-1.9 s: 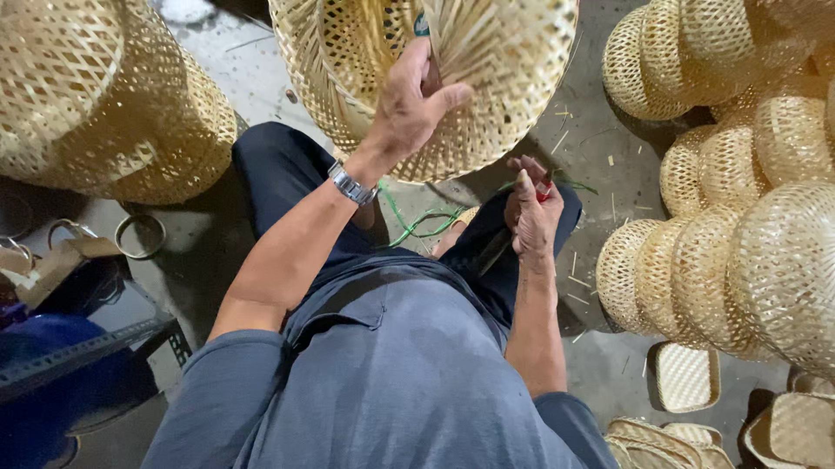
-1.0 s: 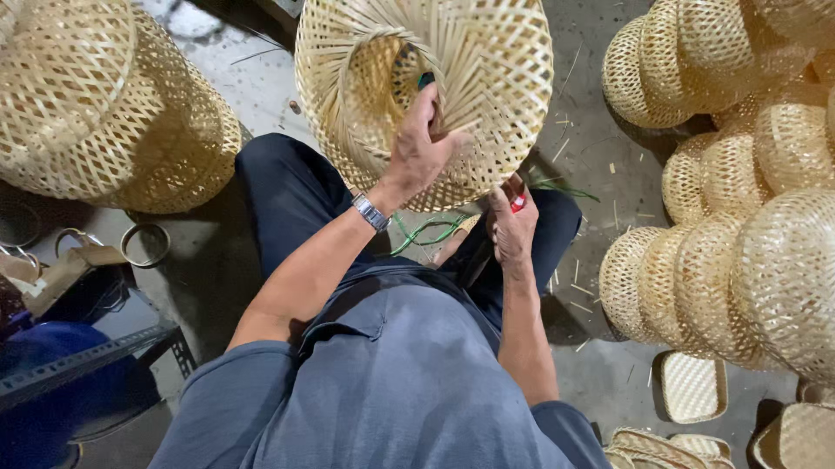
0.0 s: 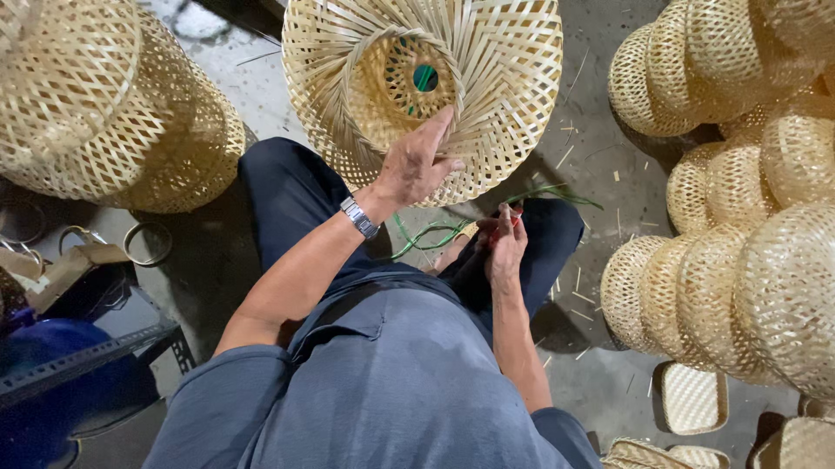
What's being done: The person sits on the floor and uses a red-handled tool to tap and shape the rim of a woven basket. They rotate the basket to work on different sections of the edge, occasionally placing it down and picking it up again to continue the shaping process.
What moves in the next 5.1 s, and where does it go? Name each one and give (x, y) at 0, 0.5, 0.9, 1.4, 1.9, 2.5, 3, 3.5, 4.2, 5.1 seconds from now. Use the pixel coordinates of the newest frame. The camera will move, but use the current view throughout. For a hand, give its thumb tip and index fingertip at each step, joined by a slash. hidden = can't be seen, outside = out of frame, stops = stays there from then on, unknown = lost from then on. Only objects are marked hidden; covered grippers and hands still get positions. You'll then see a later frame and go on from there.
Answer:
round woven bamboo basket: (421, 78) (454, 79) (406, 113) (288, 148) (184, 252) (132, 320) (136, 226) (298, 62) (261, 151) (270, 103)
red-handled tool: (514, 220) (518, 222) (549, 191) (470, 203) (496, 187) (479, 193) (539, 203) (557, 215) (568, 198) (635, 281)
left hand: (460, 167)/(448, 107) (436, 118)/(433, 105) (345, 112)/(378, 116) (362, 145)/(389, 139) (371, 172)/(400, 167) (371, 231)/(352, 175) (309, 196)/(298, 150) (252, 85)/(280, 70) (283, 202)/(302, 193) (341, 177)/(323, 153)
right hand: (505, 209)/(496, 212) (506, 208)/(501, 216) (523, 182)/(528, 164) (436, 220)/(448, 154) (452, 208)/(472, 151) (438, 213)/(456, 152) (438, 192)/(465, 146) (522, 205)/(547, 189) (542, 195)/(556, 188) (608, 265)/(610, 266)

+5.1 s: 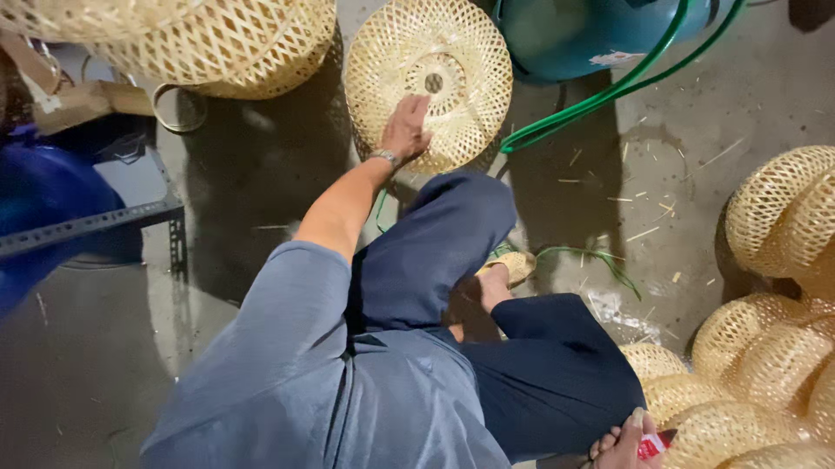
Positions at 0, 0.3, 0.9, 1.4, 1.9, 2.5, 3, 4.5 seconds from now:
round woven bamboo basket: (429, 83) (425, 75) (433, 47) (197, 328) stops
round woven bamboo basket: outside outside outside outside outside outside (796, 317) hidden
red-handled tool: (651, 446) (653, 455) hidden hidden (622, 437) (575, 255) (711, 188) (682, 426)
left hand: (429, 131)/(425, 93) (425, 130)/(439, 97) (427, 122)/(427, 69) (407, 262)/(418, 236) (462, 243)/(456, 214) (308, 299)/(276, 262) (258, 311)/(225, 275) (443, 207)/(454, 170)
right hand: (637, 413)/(635, 410) (637, 417)/(637, 414) (633, 412)/(634, 410) (622, 414)/(623, 414) (603, 413)/(604, 413) (561, 262)/(576, 253) (668, 202)/(721, 188) (685, 435)/(654, 409)

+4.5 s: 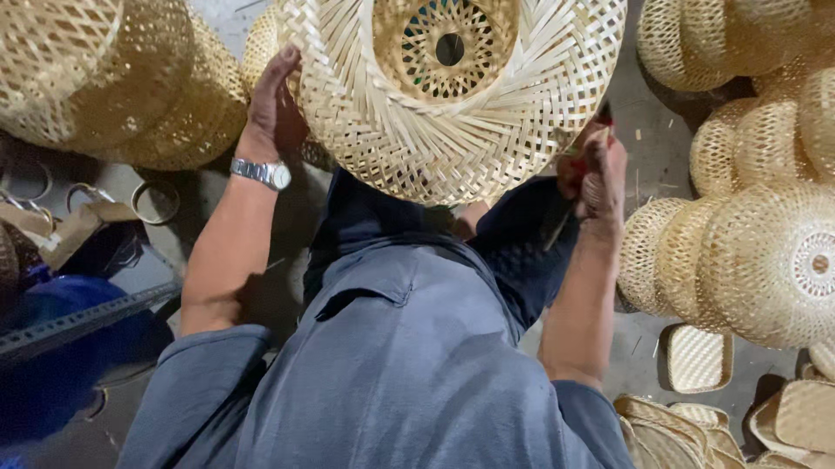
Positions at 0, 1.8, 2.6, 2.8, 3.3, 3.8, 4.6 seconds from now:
round woven bamboo basket: (450, 72) (471, 1) (396, 13) (402, 28) (405, 46) (416, 48) (419, 52)
red-handled tool: (604, 130) (569, 148) (557, 134) (548, 123) (526, 123) (534, 133) (522, 130)
left hand: (293, 57)/(311, 50) outside outside outside (489, 23)/(479, 8) (493, 28)/(504, 18) (497, 42)/(488, 50)
right hand: (601, 129)/(584, 142) (552, 137)/(568, 108) (529, 108)/(553, 83) (529, 98)/(548, 72) (512, 114)/(534, 92) (518, 113)/(530, 105) (510, 116)/(526, 103)

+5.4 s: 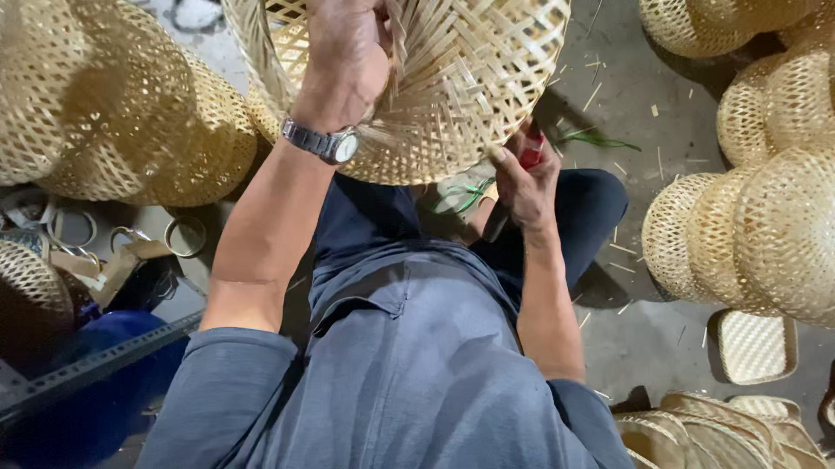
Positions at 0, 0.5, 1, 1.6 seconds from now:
round woven bamboo basket: (395, 63) (377, 70) (373, 69) (377, 76)
red-handled tool: (531, 151) (551, 144) (517, 150) (540, 138)
left hand: outside/(387, 15) outside/(390, 4) (405, 12)/(397, 28) (406, 49)/(366, 53)
right hand: (498, 148)/(507, 130) (504, 121)/(526, 92) (473, 136)/(497, 107) (494, 121)/(530, 92)

